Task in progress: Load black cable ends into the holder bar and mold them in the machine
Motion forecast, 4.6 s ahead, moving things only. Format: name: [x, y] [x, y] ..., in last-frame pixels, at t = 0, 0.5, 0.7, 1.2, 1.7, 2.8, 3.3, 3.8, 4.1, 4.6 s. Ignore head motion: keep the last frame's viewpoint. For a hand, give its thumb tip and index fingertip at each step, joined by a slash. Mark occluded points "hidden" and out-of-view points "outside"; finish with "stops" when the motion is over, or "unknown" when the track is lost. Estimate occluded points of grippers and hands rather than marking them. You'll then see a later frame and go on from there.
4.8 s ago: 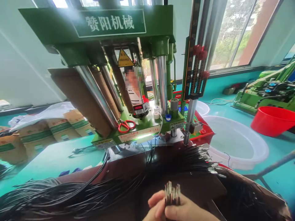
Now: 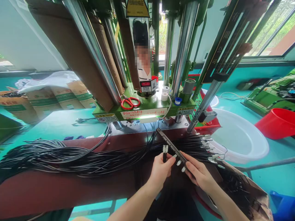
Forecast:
dark metal holder bar: [173, 147] [174, 147] [172, 147] [170, 151] [172, 151] [169, 152] [171, 151] [173, 151] [174, 152] [175, 150]
bunch of black cables with metal plugs: [168, 161] [165, 165] [166, 163] [168, 167] [167, 170] [167, 168] [168, 168] [169, 167] [170, 167] [171, 164]
single black cable with metal plug: hidden hidden hidden hidden hidden hidden hidden [164, 209] [148, 144] [158, 148]
left hand: [177, 155]/[172, 160] [161, 148]/[165, 151] [167, 150]/[167, 158] [170, 154]/[167, 164] [153, 149]/[157, 154] [164, 150]/[162, 160] unknown
right hand: [186, 161]/[179, 152] [186, 161]/[180, 152] [186, 161]/[179, 152] [185, 163]/[177, 154] [187, 164]/[179, 154] [184, 166]/[176, 156] [186, 164]/[178, 154] [187, 163]/[179, 154] [188, 163]/[180, 154] [189, 160]/[181, 153]

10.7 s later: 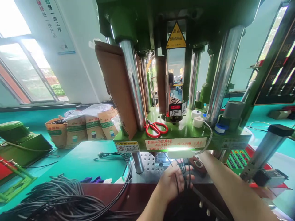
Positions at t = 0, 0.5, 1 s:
dark metal holder bar: hidden [172, 156] [165, 168]
bunch of black cables with molded ends: [182, 176] [185, 189] [179, 214]
left hand: [179, 165]/[183, 158] [192, 184]/[198, 190] [189, 219]/outside

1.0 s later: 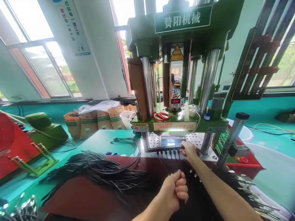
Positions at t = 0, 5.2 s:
dark metal holder bar: [197, 173] [175, 145]
bunch of black cables with metal plugs: [194, 182] [180, 157]
left hand: [181, 171]/[181, 178] [169, 140]/[171, 140]
right hand: [183, 139]/[181, 143] [174, 136]/[175, 135]

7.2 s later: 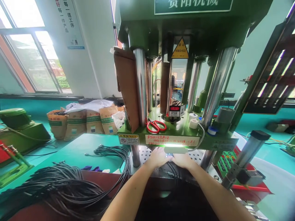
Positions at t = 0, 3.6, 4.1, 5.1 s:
bunch of black cables with metal plugs: [173, 170] [182, 182] stops

